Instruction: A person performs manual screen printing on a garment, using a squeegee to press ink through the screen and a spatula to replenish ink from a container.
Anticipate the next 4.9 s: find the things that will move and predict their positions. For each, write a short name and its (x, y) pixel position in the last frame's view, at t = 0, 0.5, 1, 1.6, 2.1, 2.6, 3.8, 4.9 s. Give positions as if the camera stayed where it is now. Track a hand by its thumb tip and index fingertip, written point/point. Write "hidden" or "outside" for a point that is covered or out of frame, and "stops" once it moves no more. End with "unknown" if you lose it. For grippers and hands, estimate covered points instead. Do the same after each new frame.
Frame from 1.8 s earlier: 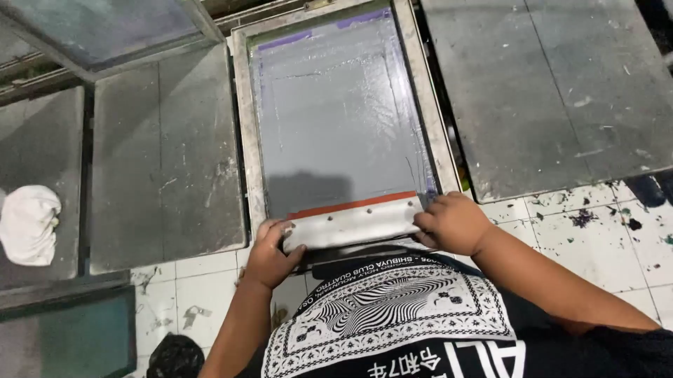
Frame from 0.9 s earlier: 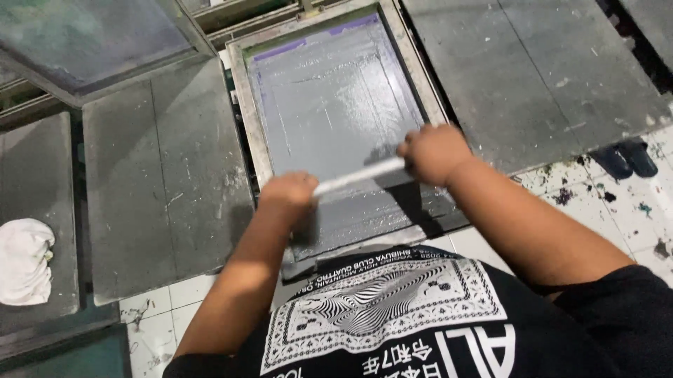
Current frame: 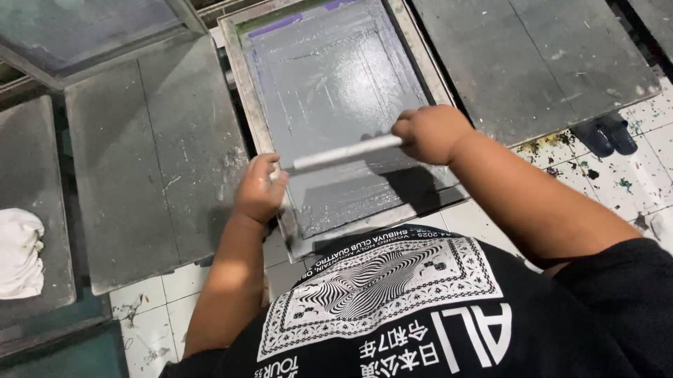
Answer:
metal squeegee with red blade: (341, 155) (354, 132) outside outside (318, 25) (323, 41) (363, 135) (391, 184)
left hand: (284, 174)/(278, 159) (315, 145)/(317, 133) (263, 10)/(268, 7) (262, 23)/(268, 14) (283, 34)/(281, 41) (289, 54)/(286, 59) (318, 143)/(321, 148) (354, 195)/(350, 186)
right hand: (404, 146)/(403, 137) (389, 132)/(385, 121) outside outside (353, 4)/(354, 17) (354, 15)/(357, 26) (404, 129)/(408, 132) (443, 178)/(443, 172)

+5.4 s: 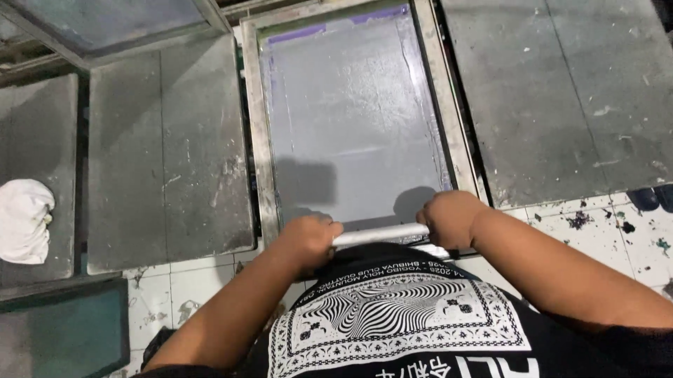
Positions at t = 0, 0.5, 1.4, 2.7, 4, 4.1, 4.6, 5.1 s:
metal squeegee with red blade: (380, 235) (378, 223) (350, 67) (351, 57) (369, 233) (368, 242) (360, 226) (362, 239)
left hand: (332, 247)/(332, 235) (331, 236)/(329, 226) (288, 75)/(298, 73) (309, 66)/(310, 67) (323, 259)/(326, 236) (324, 265)/(324, 245) (318, 234)/(323, 226) (318, 257)/(317, 242)
right hand: (433, 238)/(437, 231) (430, 226)/(435, 219) (414, 61)/(401, 63) (384, 51)/(393, 54) (426, 236)/(424, 227) (422, 249)/(423, 237) (419, 233)/(419, 222) (422, 249)/(412, 229)

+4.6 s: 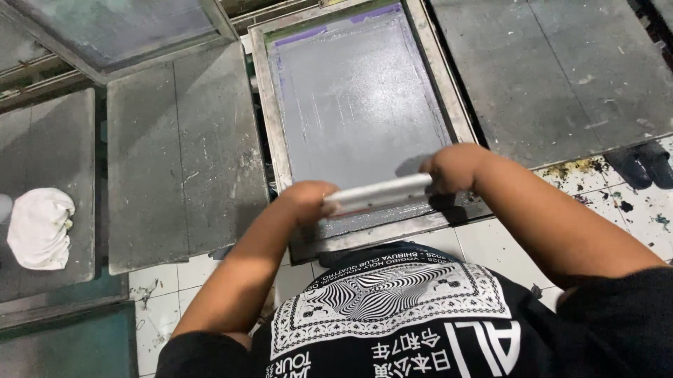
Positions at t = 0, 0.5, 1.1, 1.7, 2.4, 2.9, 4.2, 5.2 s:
metal squeegee with red blade: (377, 194) (380, 210) (390, 215) hidden hidden hidden hidden hidden
left hand: (339, 205)/(341, 199) (338, 233)/(336, 218) (352, 249)/(343, 236) (512, 165)/(513, 153) (640, 97)/(638, 87) outside outside outside
right hand: (435, 193)/(433, 186) (438, 213)/(426, 195) (506, 213)/(513, 212) outside unknown

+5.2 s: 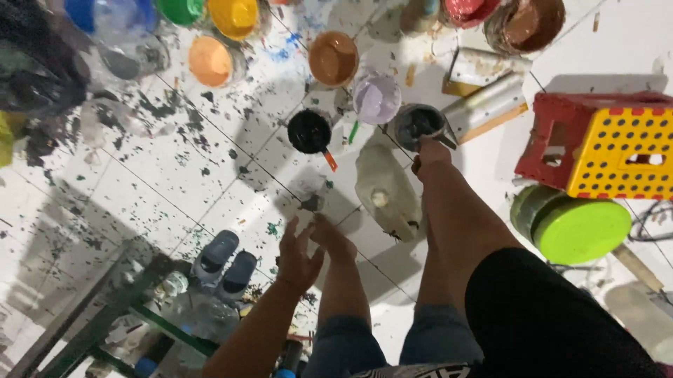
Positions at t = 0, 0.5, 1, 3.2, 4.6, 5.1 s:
small bucket of gray ink: (419, 127) (430, 119) (566, 88) outside outside outside
ink spatula: (442, 138) (457, 122) (668, 80) outside outside outside
left hand: (321, 247)/(311, 224) (312, 257)/(305, 234) (350, 242)/(350, 235) outside outside outside
right hand: (423, 137)/(416, 146) (435, 151)/(445, 137) (524, 159)/(535, 115) outside outside outside

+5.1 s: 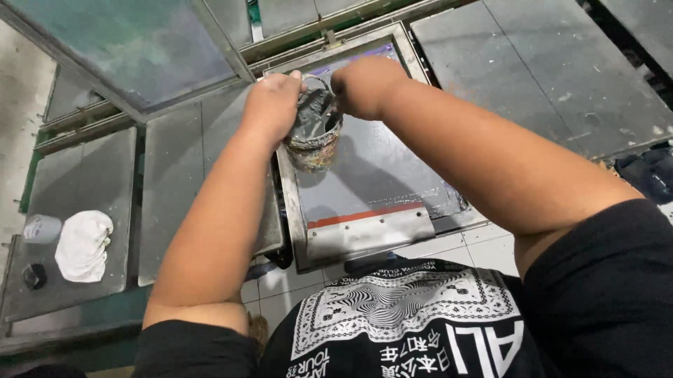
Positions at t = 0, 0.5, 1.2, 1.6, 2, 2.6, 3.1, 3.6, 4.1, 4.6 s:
small bucket of gray ink: (312, 131) (331, 130) (336, 112) (337, 88) (326, 76) (328, 77) (310, 82) (267, 105) (264, 115) (286, 119)
ink spatula: (331, 110) (331, 100) (360, 92) (400, 12) (407, 22) (397, 55) (354, 73) (287, 97) (349, 82) (343, 85)
left hand: (296, 73)/(307, 91) (309, 76)/(313, 92) (305, 80)/(314, 86) (299, 53)/(310, 61) (296, 44)/(303, 50) (295, 46)/(305, 54) (269, 57)/(281, 66) (229, 87)/(244, 93) (228, 97)/(243, 103) (260, 99)/(272, 107)
right hand: (336, 106)/(342, 97) (359, 84)/(361, 97) (390, 81)/(391, 83) (431, 19)/(430, 31) (417, 38)/(423, 39) (405, 75)/(403, 77) (361, 89)/(359, 95) (297, 113)/(300, 115) (360, 87)/(365, 88) (364, 74)/(372, 80)

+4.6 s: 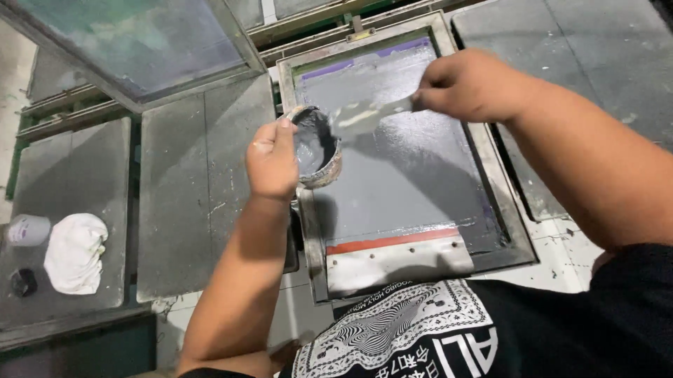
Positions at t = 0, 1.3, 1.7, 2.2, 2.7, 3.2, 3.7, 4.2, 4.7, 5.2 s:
small bucket of gray ink: (312, 147) (281, 134) (286, 134) (296, 128) (313, 128) (323, 132) (323, 131) (327, 137) (345, 132) (357, 130)
ink spatula: (385, 109) (307, 161) (310, 155) (330, 139) (364, 128) (373, 133) (382, 138) (430, 98) (431, 79) (426, 85)
left hand: (284, 123)/(296, 131) (262, 126)/(280, 136) (240, 118)/(260, 128) (243, 105)/(264, 111) (266, 100)/(284, 109) (278, 104)/(298, 112) (285, 103)/(302, 113) (286, 108)/(302, 114) (305, 111)/(319, 119) (316, 115)/(331, 122)
right hand: (413, 99)/(421, 106) (327, 162)/(328, 177) (344, 162)/(341, 178) (372, 155)/(366, 168) (405, 142)/(396, 146) (415, 145)/(406, 151) (422, 147)/(414, 153) (470, 115)/(456, 134) (442, 97)/(440, 103) (432, 110)/(427, 114)

